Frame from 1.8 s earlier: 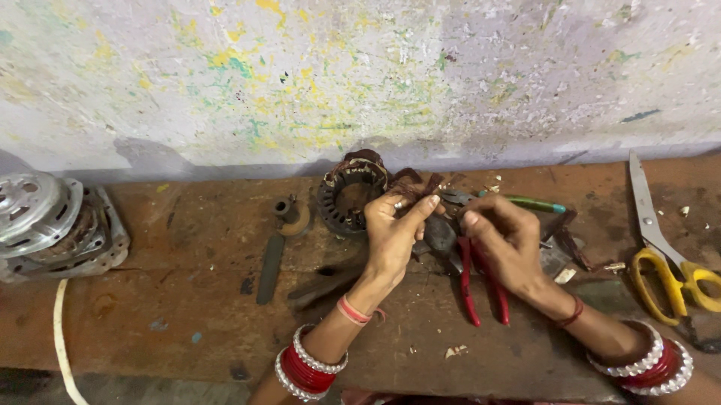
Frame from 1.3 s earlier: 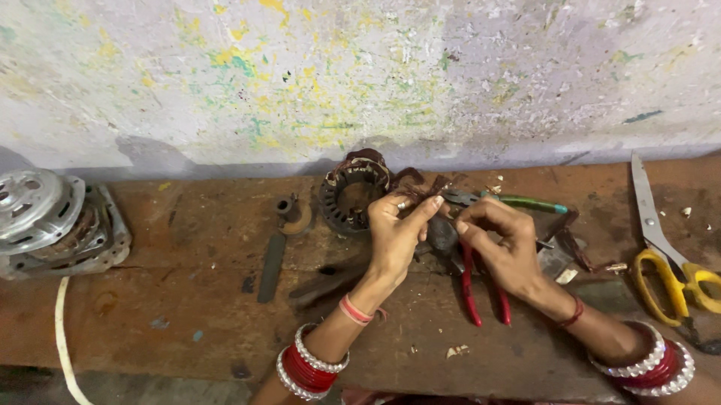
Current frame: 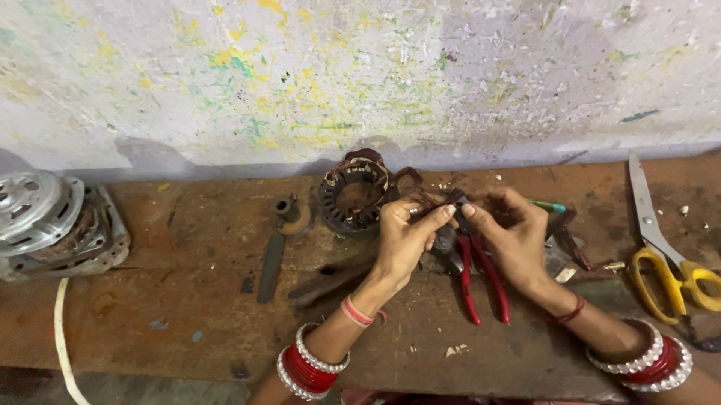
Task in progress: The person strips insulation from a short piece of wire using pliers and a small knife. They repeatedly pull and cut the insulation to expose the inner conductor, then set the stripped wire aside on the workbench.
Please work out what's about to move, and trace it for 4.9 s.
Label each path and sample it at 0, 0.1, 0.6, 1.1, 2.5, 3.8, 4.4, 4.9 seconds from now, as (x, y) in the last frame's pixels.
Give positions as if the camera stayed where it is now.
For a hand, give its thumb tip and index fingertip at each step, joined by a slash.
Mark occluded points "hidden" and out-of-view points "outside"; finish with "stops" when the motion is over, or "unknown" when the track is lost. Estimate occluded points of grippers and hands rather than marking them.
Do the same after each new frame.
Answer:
left hand: (449, 212)/(452, 207) (449, 213)/(452, 206) (445, 205)/(449, 210) stops
right hand: (471, 210)/(473, 196) (468, 210)/(467, 201) (466, 216)/(464, 220) (470, 211)/(469, 213) (467, 211)/(466, 207) (463, 219)/(463, 215) (476, 207)/(477, 189) (468, 223)/(464, 216)

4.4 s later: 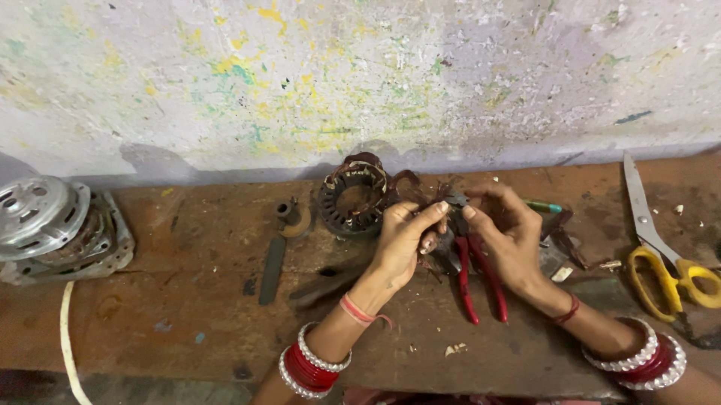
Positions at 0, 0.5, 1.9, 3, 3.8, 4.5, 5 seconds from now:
right hand: (471, 211)/(472, 193) (463, 226)/(460, 220) (461, 217)/(457, 215) (465, 216)/(463, 217) (475, 210)/(463, 208) (479, 204)/(468, 207) (471, 211)/(465, 216)

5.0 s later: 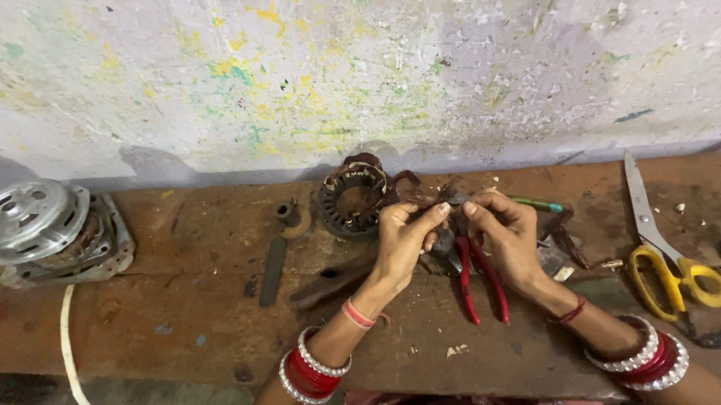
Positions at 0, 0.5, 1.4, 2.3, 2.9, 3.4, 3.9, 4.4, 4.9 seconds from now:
small bundle of copper wire strands: (434, 201) (441, 207) (440, 205) (434, 199) (431, 200) (429, 199) (438, 211) (435, 207) (445, 221)
left hand: (444, 208)/(448, 211) (453, 216)/(458, 216) (449, 212)/(455, 219) (446, 206)/(450, 218) (444, 210)/(448, 210) (442, 205)/(445, 210) (452, 218)/(452, 214) (449, 217)/(450, 218) (458, 224)/(459, 223)
right hand: (472, 208)/(466, 214) (475, 203)/(469, 210) (465, 213)/(463, 212) (463, 214)/(457, 219) (464, 216)/(462, 215) (475, 206)/(467, 204) (467, 212)/(470, 216) (465, 214)/(460, 198) (494, 184)/(481, 208)

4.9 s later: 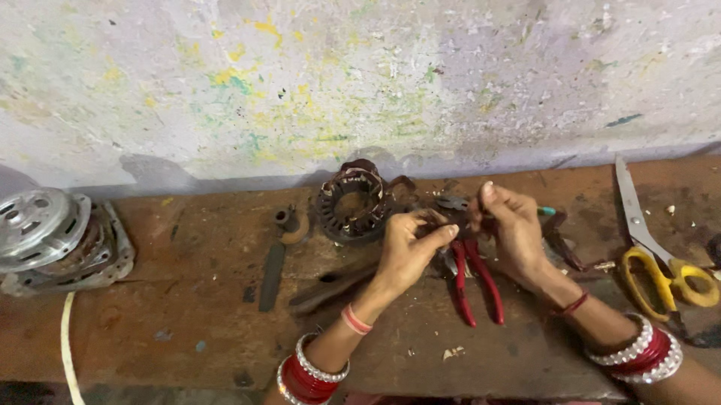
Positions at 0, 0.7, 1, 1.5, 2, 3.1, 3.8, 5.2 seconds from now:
small bundle of copper wire strands: (440, 226) (447, 229) (432, 216) (432, 211) (438, 219) (428, 207) stops
left hand: (453, 229)/(454, 228) (460, 236)/(461, 234) (448, 224)/(449, 225) (445, 220)/(449, 219) (448, 223)/(452, 219) (438, 214)/(442, 214) stops
right hand: (487, 190)/(475, 213) (478, 191)/(468, 222) (460, 213)/(456, 214) (458, 216)/(458, 212) (468, 217)/(456, 209) (464, 213)/(456, 208) (460, 217)/(457, 220) (457, 220)/(454, 217)

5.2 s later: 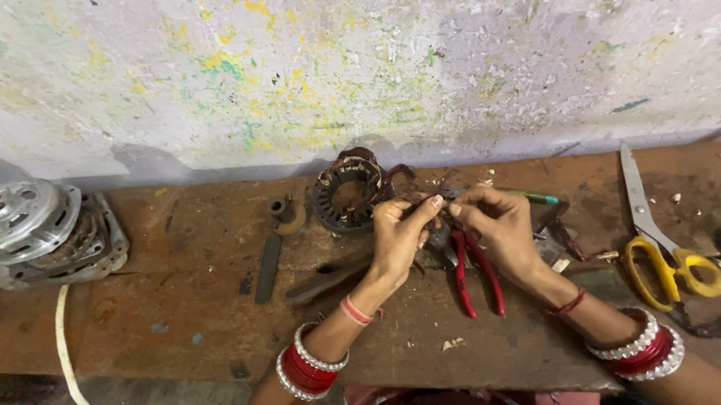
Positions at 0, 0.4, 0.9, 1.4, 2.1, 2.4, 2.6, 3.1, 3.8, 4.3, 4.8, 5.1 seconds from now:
right hand: (457, 211)/(454, 208) (449, 219)/(448, 221) (472, 209)/(461, 188) (467, 214)/(458, 192) (458, 209)/(459, 205) (456, 212)/(457, 214) (452, 215)/(453, 215) (465, 203)/(461, 205) (471, 199)/(460, 202) (469, 200)/(457, 203) (452, 219)/(450, 216) (451, 219)/(453, 218)

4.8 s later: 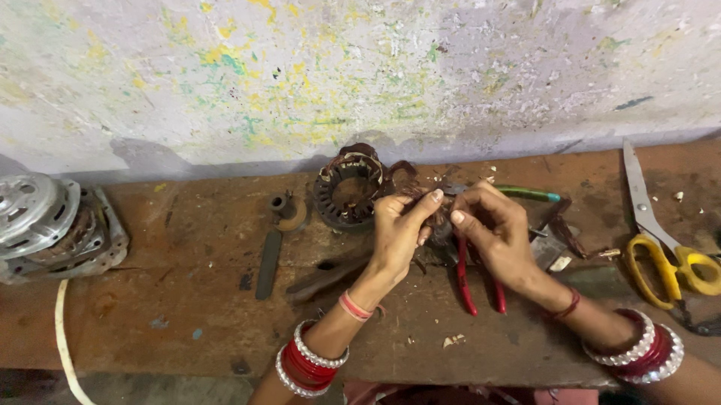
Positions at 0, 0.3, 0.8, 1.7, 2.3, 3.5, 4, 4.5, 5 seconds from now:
small bundle of copper wire strands: (426, 196) (423, 194) (433, 198) (424, 193) (424, 190) (440, 204) (431, 193) stops
left hand: (436, 197)/(442, 204) (435, 194)/(441, 204) (446, 205)/(450, 208) (441, 199)/(442, 207) (438, 199)/(439, 200) (451, 212)/(454, 207) (443, 204)/(446, 200) stops
right hand: (454, 215)/(452, 212) (453, 215)/(456, 214) (458, 207)/(457, 206) (451, 211)/(454, 206) (466, 201)/(456, 198) (470, 194)/(476, 211) (471, 200)/(465, 187) (467, 197)/(464, 189) (466, 198)/(464, 199)

